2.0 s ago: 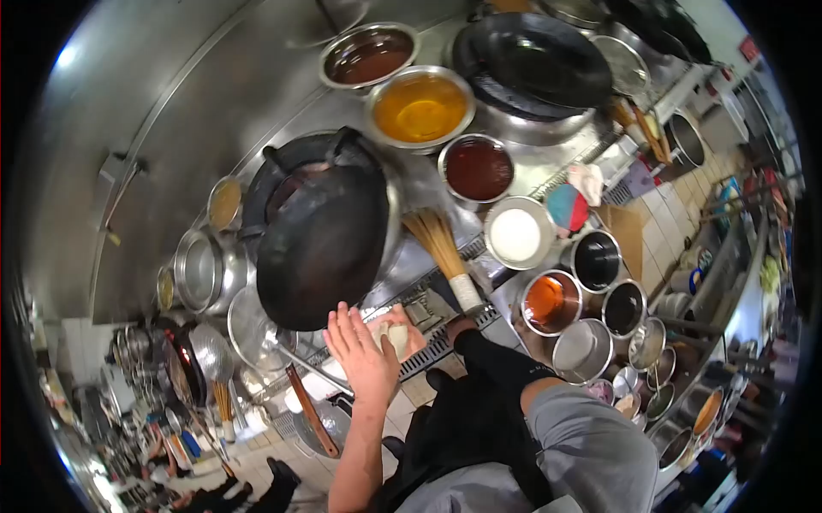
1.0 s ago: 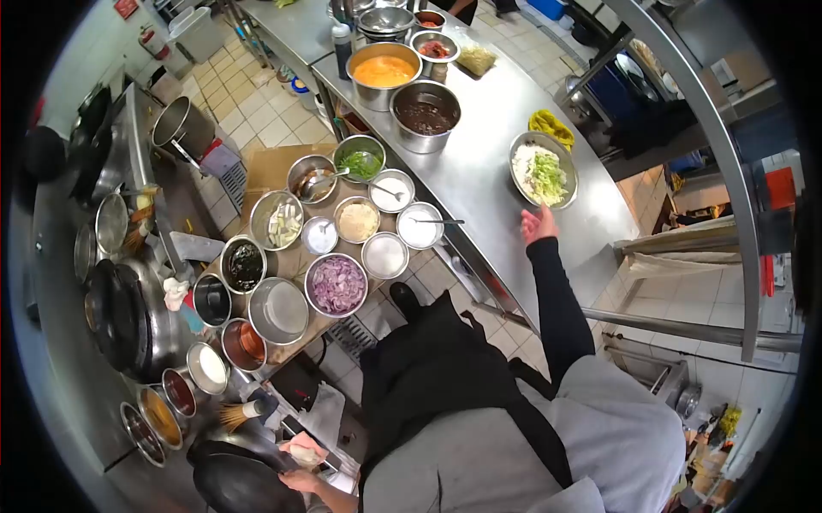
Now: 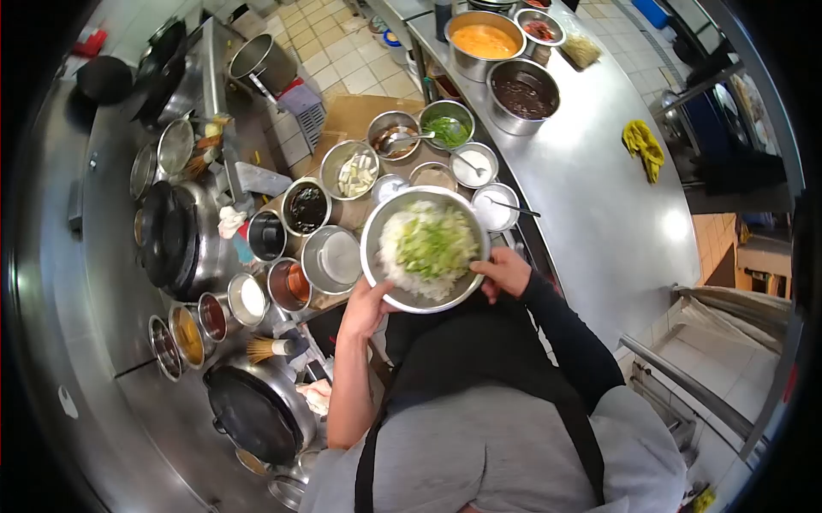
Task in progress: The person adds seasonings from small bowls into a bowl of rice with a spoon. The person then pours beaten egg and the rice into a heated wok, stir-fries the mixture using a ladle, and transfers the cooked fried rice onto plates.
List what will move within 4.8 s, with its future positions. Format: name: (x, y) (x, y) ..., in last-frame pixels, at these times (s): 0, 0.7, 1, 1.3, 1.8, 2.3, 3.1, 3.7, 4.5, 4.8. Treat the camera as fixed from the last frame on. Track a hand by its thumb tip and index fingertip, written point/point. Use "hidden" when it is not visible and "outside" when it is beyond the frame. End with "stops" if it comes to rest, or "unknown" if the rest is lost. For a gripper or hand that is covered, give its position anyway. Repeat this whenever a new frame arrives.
steel rice bowl: (425, 249) (386, 258) (391, 260) (391, 259) (402, 252) (398, 257) (404, 250) (401, 258) (397, 253) (391, 266)
metal seasoning spoon: (511, 206) (499, 207) (495, 209) (506, 210) (517, 209) (492, 209) (517, 218) (470, 163) (465, 181) (436, 193)
left hand: (392, 283)/(395, 267) (371, 301)/(369, 286) (375, 302)/(373, 288) (376, 300)/(374, 287) (384, 292)/(383, 280) (381, 298)/(379, 285) (386, 290)/(383, 277) (385, 300)/(382, 287) (383, 296)/(380, 283) (381, 309)/(378, 297)
right hand: (473, 266)/(473, 272) (510, 210)/(508, 206) (507, 209)/(502, 207) (529, 212)/(523, 209) (531, 218)/(528, 215) (504, 211)/(501, 208) (544, 218)/(538, 215) (484, 176)/(483, 171) (500, 179)/(491, 177) (445, 196)/(444, 193)

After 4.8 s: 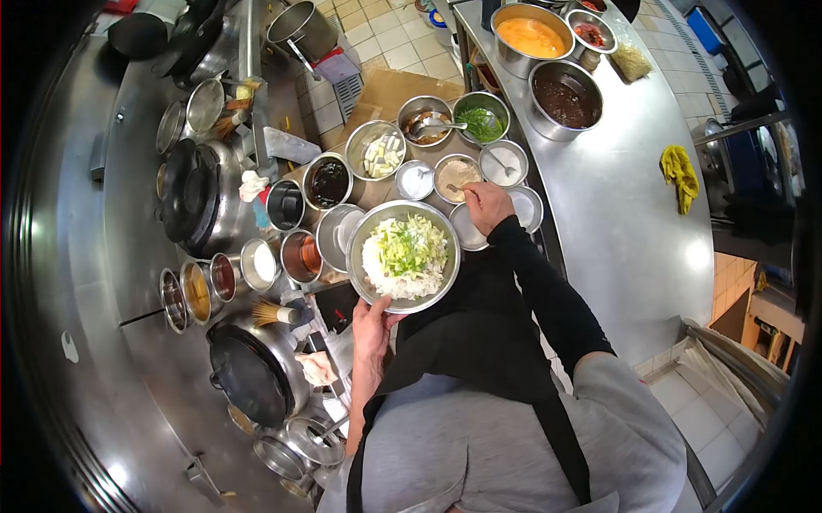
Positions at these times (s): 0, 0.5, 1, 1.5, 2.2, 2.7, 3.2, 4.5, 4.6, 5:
steel rice bowl: (403, 256) (397, 256) (418, 234) (410, 239) stops
metal seasoning spoon: (460, 189) (466, 191) (532, 197) hidden hidden hidden hidden hidden hidden hidden
long steel ladle: hidden hidden (337, 424) (337, 424) (331, 433) (208, 371) (192, 320) (188, 327) (189, 324) (212, 374)
left hand: (386, 297)/(385, 284) (382, 299)/(381, 286) (396, 278)/(398, 266) (385, 303)/(393, 298) (374, 426)/(377, 422) (271, 409)/(263, 409) (256, 415)/(255, 412) (345, 421)/(351, 416) (349, 422)/(351, 418) (351, 404)/(349, 401)
right hand: (469, 193)/(468, 190) (480, 190)/(477, 188) (548, 206)/(551, 195) (418, 251)/(409, 236) (360, 430)/(367, 422) (239, 371)/(240, 366) (208, 319)/(212, 318) (206, 328)/(209, 328) (210, 324)/(212, 325) (226, 369)/(231, 373)

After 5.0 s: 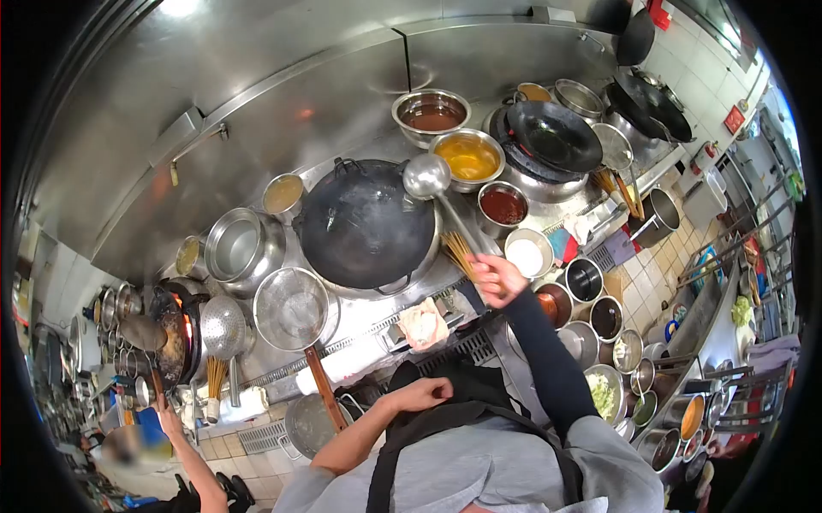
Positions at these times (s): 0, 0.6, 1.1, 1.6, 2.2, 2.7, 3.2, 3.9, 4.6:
long steel ladle: (456, 222) (592, 254) (704, 448) (719, 458) (721, 461) (715, 455) (714, 462) (722, 455) (730, 378)
left hand: (447, 401)/(447, 396) (484, 418)/(490, 416) (543, 441)/(543, 437) (618, 467)/(617, 460) (625, 445)/(625, 441) (616, 452)/(618, 447) (617, 454)/(619, 450) (612, 460)/(613, 455) (555, 436)/(554, 430)
right hand: (481, 255)/(471, 258) (564, 299)/(560, 299) (657, 473)/(655, 474) (695, 471)/(690, 472) (686, 493)/(684, 493) (685, 480)/(681, 479) (681, 488)/(680, 480) (689, 480)/(689, 470) (706, 420)/(696, 406)

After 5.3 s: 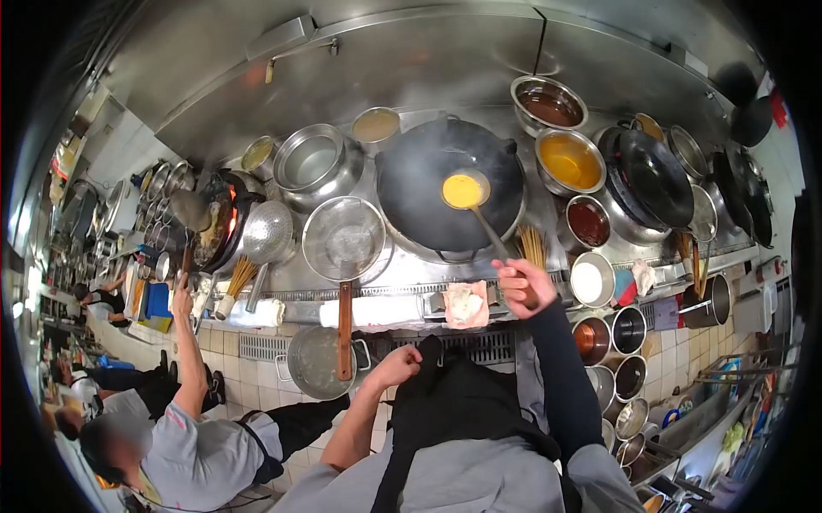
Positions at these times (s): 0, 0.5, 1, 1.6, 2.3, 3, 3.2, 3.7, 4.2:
black wok: (450, 186) (450, 186) (450, 186) (450, 186) (450, 186) (450, 186) (450, 186) (451, 226) (451, 205)
long steel ladle: (488, 231) (469, 218) (480, 225) (480, 230) (466, 234) (463, 226) (483, 214) (496, 265) (489, 221)
left hand: (418, 367)/(417, 361) (391, 394)/(390, 392) (395, 387)/(393, 394) (416, 362)/(410, 358) (447, 367)/(440, 357) (450, 311)/(450, 295) (464, 276)/(466, 261) (463, 275)/(463, 271) (461, 300)/(464, 290)
right hand: (513, 259)/(501, 263) (494, 249)/(492, 250) (479, 271)/(477, 270) (473, 276)/(472, 279) (472, 275)/(471, 279) (473, 268)/(472, 266) (481, 269)/(492, 256) (541, 322)/(539, 293) (517, 301)/(525, 270)

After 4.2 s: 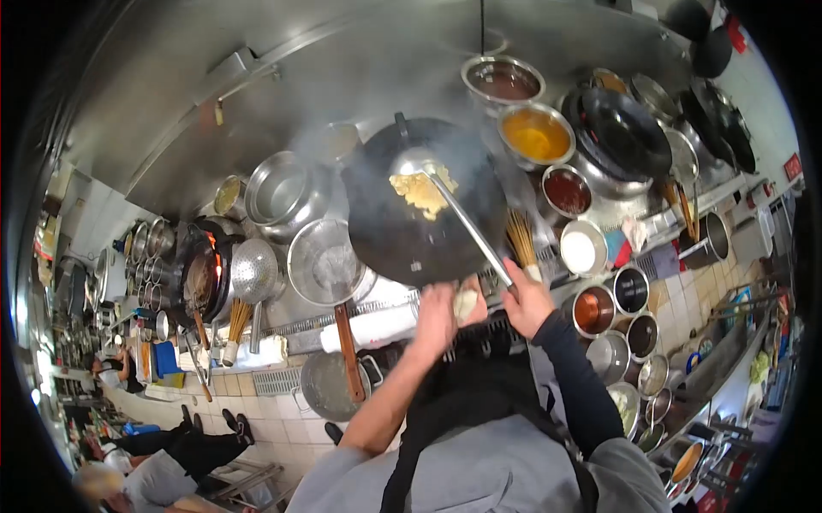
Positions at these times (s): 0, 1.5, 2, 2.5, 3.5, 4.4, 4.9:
black wok: (425, 205) (423, 186) stops
steel rice bowl: (622, 410) (590, 349) (432, 177) (576, 248) outside stops
long steel ladle: (462, 218) (409, 213) (380, 222) (410, 234) hidden (409, 250) (374, 219)
plastic sauce bottle: hidden hidden hidden hidden hidden (691, 503) (663, 405)
left hand: (452, 302)/(453, 291) (417, 266)/(411, 265) (373, 269)/(383, 269) (419, 254)/(420, 262) (507, 315)/(506, 321) (419, 260)/(415, 266) (371, 264)/(375, 264)
right hand: (508, 293)/(510, 259) (572, 392)/(565, 389) (468, 196)/(480, 173) (557, 292)/(555, 288) unknown

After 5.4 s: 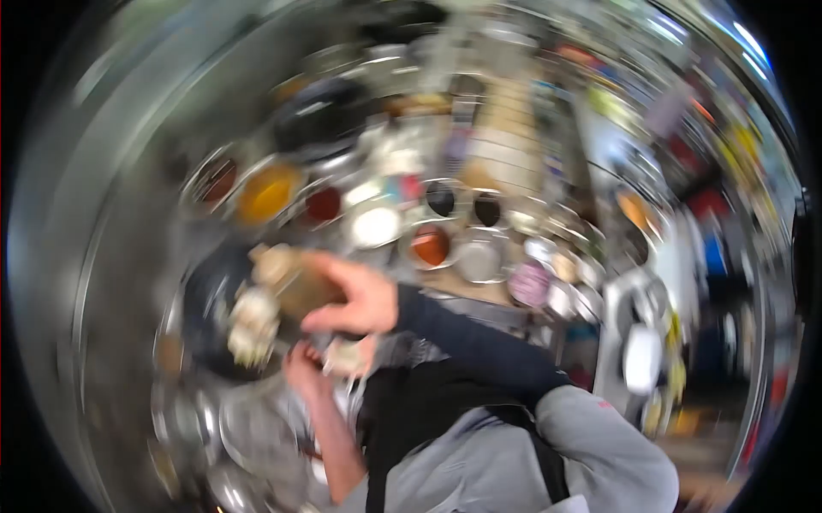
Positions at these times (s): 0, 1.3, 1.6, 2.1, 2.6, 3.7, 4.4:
long steel ladle: hidden (300, 321) (280, 319) (265, 319) (261, 321) (259, 316) (284, 321)
pink cloth: (352, 355) (352, 355) (352, 355) (352, 355) (352, 355) (288, 366) (305, 337)
small white rag: (343, 358) (349, 355) (339, 384) (324, 429) (322, 428) (320, 437) (320, 437)
left hand: (302, 341)/(299, 347) (367, 362)/(344, 368) (354, 347)/(331, 355) (331, 421)/(309, 436) (327, 424)/(305, 442) (283, 377)/(272, 372) (302, 334)/(302, 345)
right hand: (313, 331)/(294, 261) (529, 266)/(520, 260) (335, 339)/(324, 319) (329, 320)/(308, 303) (319, 318)/(295, 302) (315, 310)/(294, 296) (343, 315)/(321, 302)

